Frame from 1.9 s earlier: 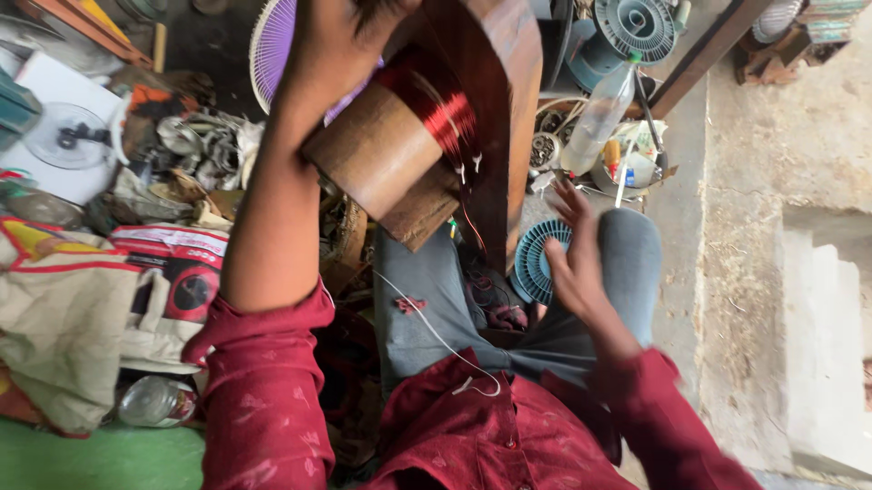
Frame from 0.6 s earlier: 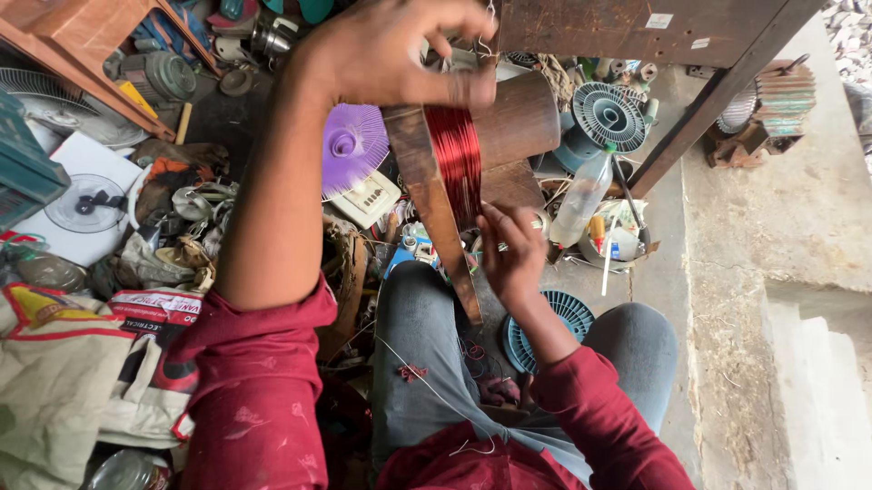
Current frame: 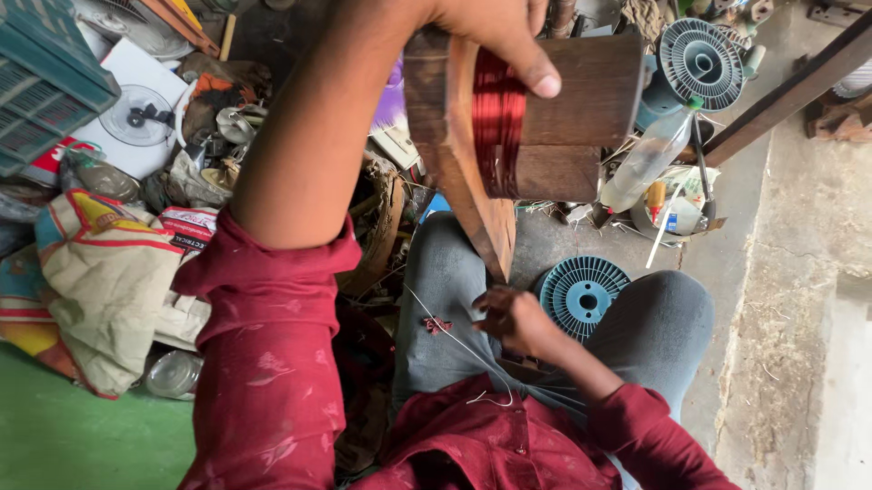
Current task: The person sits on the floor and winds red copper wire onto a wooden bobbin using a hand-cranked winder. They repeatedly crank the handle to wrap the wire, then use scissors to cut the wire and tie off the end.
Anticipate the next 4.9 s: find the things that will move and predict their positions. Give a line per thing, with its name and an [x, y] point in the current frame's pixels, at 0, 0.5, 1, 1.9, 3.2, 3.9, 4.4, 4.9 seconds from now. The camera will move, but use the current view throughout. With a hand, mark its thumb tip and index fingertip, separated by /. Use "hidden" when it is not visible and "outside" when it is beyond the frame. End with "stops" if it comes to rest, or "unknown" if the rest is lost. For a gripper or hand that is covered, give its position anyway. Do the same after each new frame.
wooden winding form with red copper wire coil: [497, 129] hidden hidden [496, 162] [482, 144] [477, 141] [482, 143] [484, 142]
small dark red cloth scrap: [436, 325] [466, 328] [509, 302] hidden [506, 224] [520, 224] [524, 236] [541, 250]
right hand: [478, 323]/[476, 305] [456, 341]/[463, 327] [540, 322]/[537, 305] [589, 129]/[582, 124] [514, 211]/[508, 216] [527, 210]/[519, 218] [538, 233]/[525, 236] [563, 234]/[549, 252]

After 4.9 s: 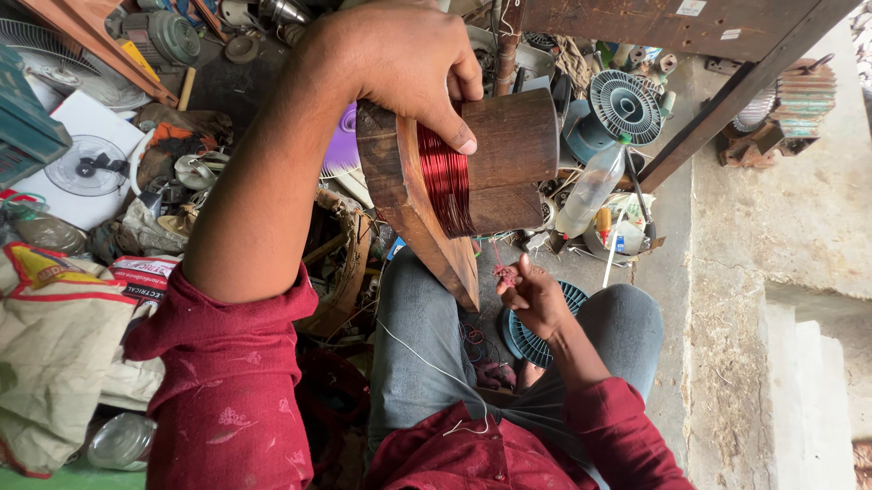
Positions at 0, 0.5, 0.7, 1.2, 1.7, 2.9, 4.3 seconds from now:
wooden winding form with red copper wire coil: [446, 177] [453, 178] [452, 189] [485, 201] [477, 194] [478, 185] [490, 194]
small dark red cloth scrap: [505, 275] [493, 282] [505, 288] [512, 337] [503, 298] [509, 341] hidden
left hand: [457, 149]/[465, 94] [398, 89]/[416, 116] [333, 106]/[412, 131] [407, 62]/[459, 129] [408, 46]/[450, 115] [415, 31]/[450, 85] [418, 76]/[475, 122]
right hand: [524, 260]/[513, 278] [499, 283]/[491, 289] [510, 291]/[502, 295] [524, 339]/[517, 337] [514, 301]/[509, 301] [528, 354]/[510, 335] [608, 290]/[582, 279]

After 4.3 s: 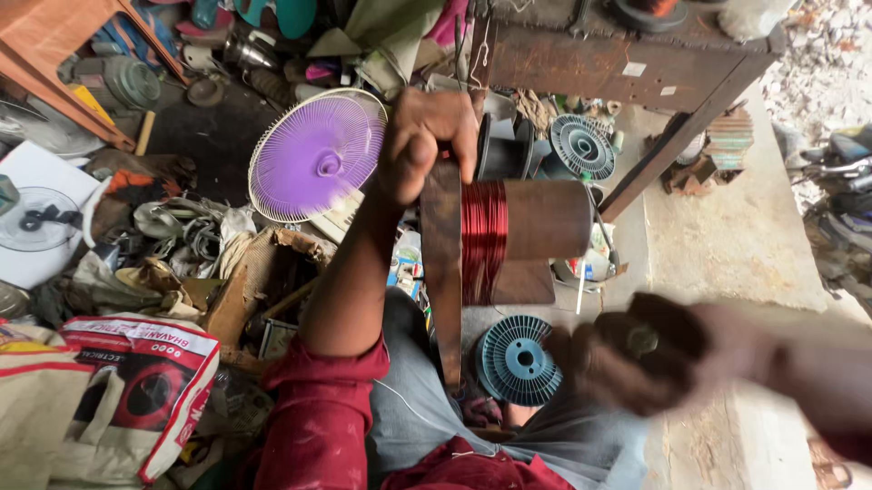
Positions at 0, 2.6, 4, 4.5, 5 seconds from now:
wooden winding form with red copper wire coil: [480, 245] [490, 253] [466, 234] [466, 256] [483, 266]
left hand: [413, 145]/[458, 175] [413, 168]/[465, 183] [375, 133]/[440, 154] [367, 165]/[436, 179] [393, 185]/[451, 195]
right hand: [591, 326]/[567, 318] [582, 260]/[561, 270] [563, 410]/[550, 399] [493, 292]/[484, 281] [577, 167]/[559, 156]

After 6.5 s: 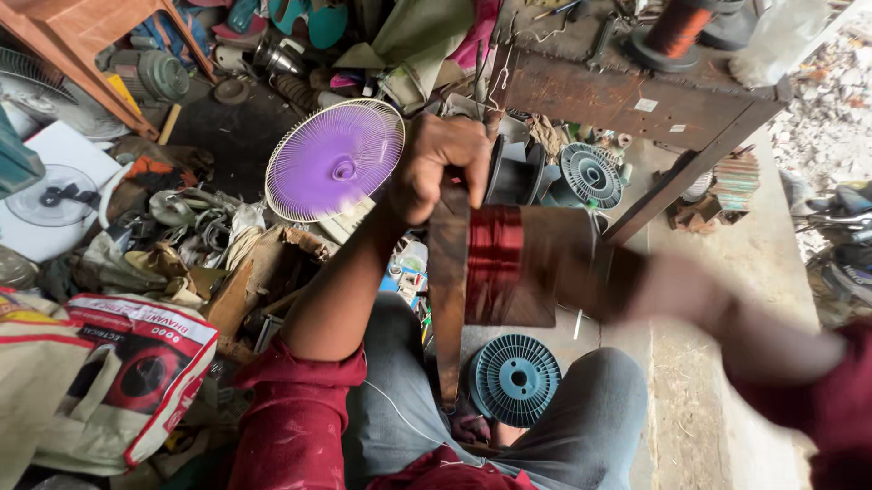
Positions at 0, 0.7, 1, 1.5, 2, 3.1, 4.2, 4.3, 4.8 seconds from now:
wooden winding form with red copper wire coil: [488, 269] [477, 246] [493, 285] [483, 257] [492, 280] [477, 264] [489, 253] [496, 260] [492, 282]
left hand: [416, 186]/[463, 199] [407, 135]/[459, 166] [438, 201]/[467, 223] [412, 155]/[465, 181] [406, 203]/[464, 215] [409, 176]/[458, 196] [429, 139]/[471, 174] [437, 155]/[478, 182] [414, 198]/[468, 221]
right hand: [564, 281]/[537, 271] [533, 380]/[520, 373] [572, 169]/[566, 157] [526, 412]/[512, 402] [543, 220]/[519, 208] [494, 345]/[485, 340] [536, 444]/[516, 429] [565, 384]/[543, 362] [507, 347]/[499, 342]

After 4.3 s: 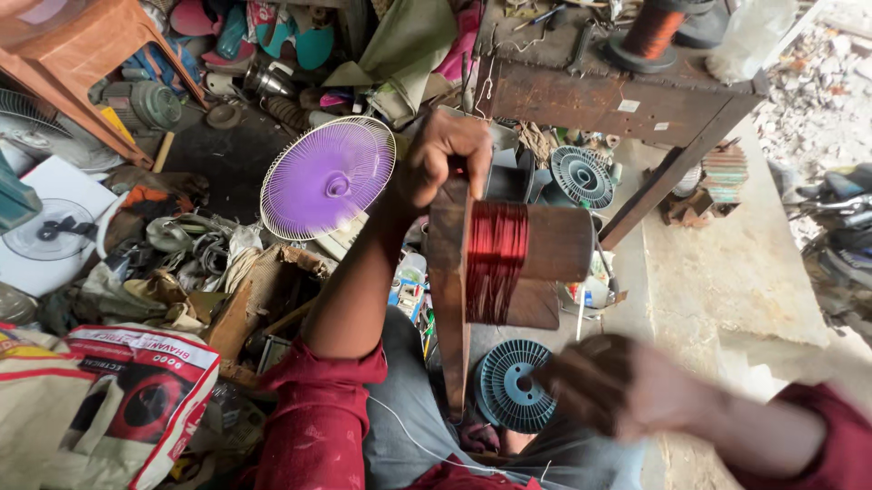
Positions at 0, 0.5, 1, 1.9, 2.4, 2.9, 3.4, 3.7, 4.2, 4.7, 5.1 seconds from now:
wooden winding form with red copper wire coil: [490, 267] [487, 289] [500, 285] [497, 279] [483, 281] [495, 301] [484, 268] [501, 297] [475, 263] [495, 297] [473, 263]
left hand: [425, 167]/[468, 191] [405, 211]/[461, 230] [432, 202]/[475, 213] [430, 199]/[470, 210] [404, 188]/[457, 212] [413, 233]/[464, 237] [412, 172]/[459, 196] [427, 212]/[474, 230] [397, 149]/[449, 183] [420, 208]/[459, 231] [385, 152]/[445, 183]
right hand: [569, 386]/[546, 365] [510, 353]/[502, 348] [560, 295]/[532, 294] [552, 348]/[539, 338] [511, 388]/[495, 370] [556, 222]/[559, 216] [534, 458]/[509, 446] [587, 254]/[568, 244] [520, 446]/[491, 424] [543, 208]/[519, 204] [508, 425]/[498, 419]

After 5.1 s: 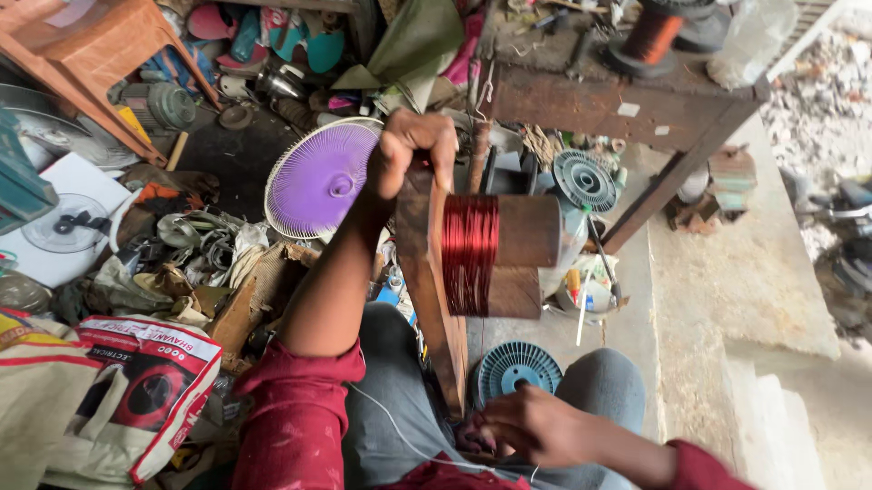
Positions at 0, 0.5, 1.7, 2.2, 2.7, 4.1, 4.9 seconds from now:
wooden winding form with red copper wire coil: [466, 261] [481, 299] [455, 276] [461, 281] [447, 267] [460, 284] [472, 273]
left hand: [380, 150]/[442, 183] [383, 226]/[449, 238] [345, 189]/[420, 206] [365, 203]/[434, 207] [341, 165]/[417, 192] [366, 184]/[430, 208] [393, 167]/[447, 197]
right hand: [504, 427]/[494, 421] [562, 184]/[534, 175] [497, 327]/[489, 311] [555, 264]/[526, 242] [503, 397]/[488, 377] [501, 273]/[487, 256] [506, 275]/[503, 253]

